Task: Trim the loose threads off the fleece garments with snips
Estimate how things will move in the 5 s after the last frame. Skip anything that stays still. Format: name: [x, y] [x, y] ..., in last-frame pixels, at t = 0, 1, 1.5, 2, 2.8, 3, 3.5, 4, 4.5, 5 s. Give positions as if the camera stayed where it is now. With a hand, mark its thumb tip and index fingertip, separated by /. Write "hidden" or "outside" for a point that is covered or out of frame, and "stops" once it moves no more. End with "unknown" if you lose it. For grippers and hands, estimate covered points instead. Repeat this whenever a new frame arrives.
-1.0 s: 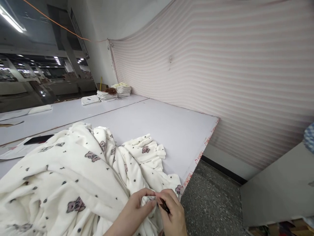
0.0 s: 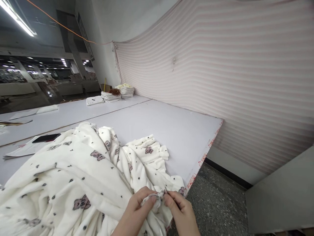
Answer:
dark thread snips: [167, 193] [175, 213] [170, 216] [180, 218] [175, 220] [175, 220] [182, 195] [185, 193] [177, 199] [168, 201]
left hand: [156, 196]/[160, 201] [149, 209]/[157, 215] [152, 210]/[156, 218] [150, 210]/[155, 220] [150, 211]/[154, 222] [151, 211]/[155, 222] [146, 221]/[149, 218] [154, 208]/[156, 204] [155, 209]/[161, 206] [156, 199]/[158, 197]
right hand: [164, 197]/[161, 197] [170, 209]/[167, 201] [164, 214]/[165, 219] [170, 218]/[171, 216] [167, 217]/[164, 214] [167, 218]/[163, 218] [182, 195]/[179, 193] [179, 187]/[177, 196] [171, 195]/[171, 199] [160, 195]/[158, 200]

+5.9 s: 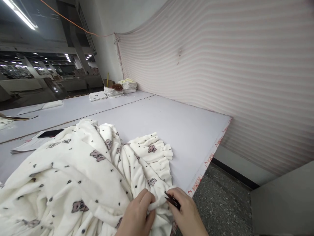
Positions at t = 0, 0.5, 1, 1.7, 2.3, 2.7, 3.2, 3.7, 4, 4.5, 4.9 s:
dark thread snips: [173, 201] [181, 180] [170, 198] [173, 191] [172, 195] [177, 206] [171, 204] [162, 199] [162, 195] [164, 196] [171, 176]
white bear-print fleece garments: [92, 182] [92, 178] [94, 173] [94, 174] [93, 176] stops
left hand: [150, 207]/[153, 207] [144, 230]/[148, 231] [159, 190]/[158, 183] [151, 196]/[148, 184] [146, 204]/[150, 205] [146, 206]/[150, 209] [147, 205]/[152, 208] [153, 194]/[151, 194] [151, 191]/[152, 187] [153, 186]/[154, 190] [154, 199]/[156, 203]
right hand: [169, 201]/[167, 193] [174, 177]/[172, 175] [162, 192]/[160, 196] [168, 188]/[164, 183] [172, 191]/[166, 188] [169, 203]/[166, 201] [168, 205]/[164, 201] [155, 198]/[154, 192] [157, 191]/[153, 191] [158, 193]/[155, 190] [167, 179]/[165, 171]

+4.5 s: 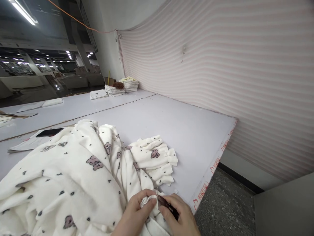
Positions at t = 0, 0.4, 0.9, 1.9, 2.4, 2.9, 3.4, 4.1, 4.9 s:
dark thread snips: [168, 206] [175, 183] [172, 205] [170, 207] [169, 207] [170, 194] [163, 197] [167, 201] [170, 200]
left hand: [157, 196]/[157, 199] [157, 209]/[160, 213] [157, 202]/[161, 193] [148, 204]/[150, 205] [149, 203]/[151, 205] [153, 194]/[152, 197] [156, 196]/[156, 195] [154, 193]/[154, 193] [154, 195]/[156, 199]
right hand: [161, 204]/[158, 200] [171, 186]/[168, 176] [169, 199]/[165, 200] [166, 208]/[159, 200] [166, 207]/[159, 200] [162, 190]/[161, 190] [159, 190]/[156, 193] [158, 197]/[156, 192] [164, 193]/[161, 191]

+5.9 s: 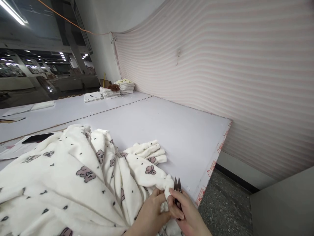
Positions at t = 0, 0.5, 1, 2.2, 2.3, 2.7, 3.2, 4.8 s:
dark thread snips: [178, 191] [179, 209] [172, 212] [171, 212] [171, 215] [172, 203] [161, 209] [181, 207]
left hand: [172, 212]/[173, 210] [153, 208]/[153, 215] [150, 211]/[152, 213] [151, 211]/[156, 215] [151, 211]/[155, 214] [152, 211]/[155, 213] [152, 203]/[151, 207] [163, 221]/[163, 200]
right hand: [170, 187]/[171, 198] [172, 207]/[170, 200] [165, 215]/[162, 203] [166, 211]/[162, 205] [166, 213]/[161, 205] [167, 210]/[163, 198] [156, 208]/[154, 204] [174, 202]/[169, 198]

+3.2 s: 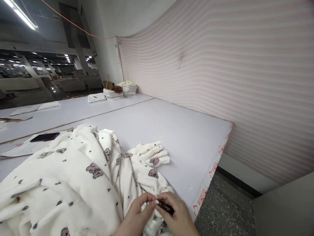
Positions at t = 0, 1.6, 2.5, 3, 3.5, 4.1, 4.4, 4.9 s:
dark thread snips: [165, 206] [184, 205] [176, 222] [179, 209] [166, 211] [165, 207] [162, 210] [170, 203]
white bear-print fleece garments: [90, 188] [95, 188] [91, 197] stops
left hand: [156, 200]/[155, 205] [167, 217]/[167, 199] [152, 219]/[153, 227] [153, 216]/[152, 226] [153, 206]/[152, 206] [152, 203]/[152, 206] [150, 199]/[150, 207] [151, 201]/[153, 202]
right hand: [160, 206]/[158, 201] [177, 201]/[173, 196] [172, 223]/[166, 216] [169, 215]/[166, 197] [159, 211]/[155, 202] [159, 206]/[156, 203] [160, 212]/[157, 198] [160, 201]/[157, 202]

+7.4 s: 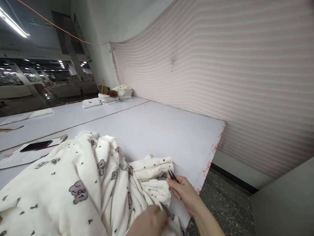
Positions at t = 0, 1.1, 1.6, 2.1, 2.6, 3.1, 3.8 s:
dark thread snips: [173, 178] [160, 194] [166, 195] [165, 190] [167, 194] [173, 184] [172, 188]
white bear-print fleece garments: [83, 194] [82, 195] [82, 194] [82, 194] [83, 193] [86, 188] [87, 187]
left hand: [166, 218]/[165, 212] [152, 195]/[154, 196] [150, 192]/[155, 192] [153, 190]/[154, 194] [155, 193]/[155, 196] [163, 183]/[163, 172] [155, 187]/[160, 185]
right hand: [167, 177]/[170, 187] [155, 192]/[151, 192] [156, 191]/[155, 194] [159, 188]/[159, 192] [161, 188]/[159, 189] [166, 179]/[166, 182] [171, 185]/[167, 181]

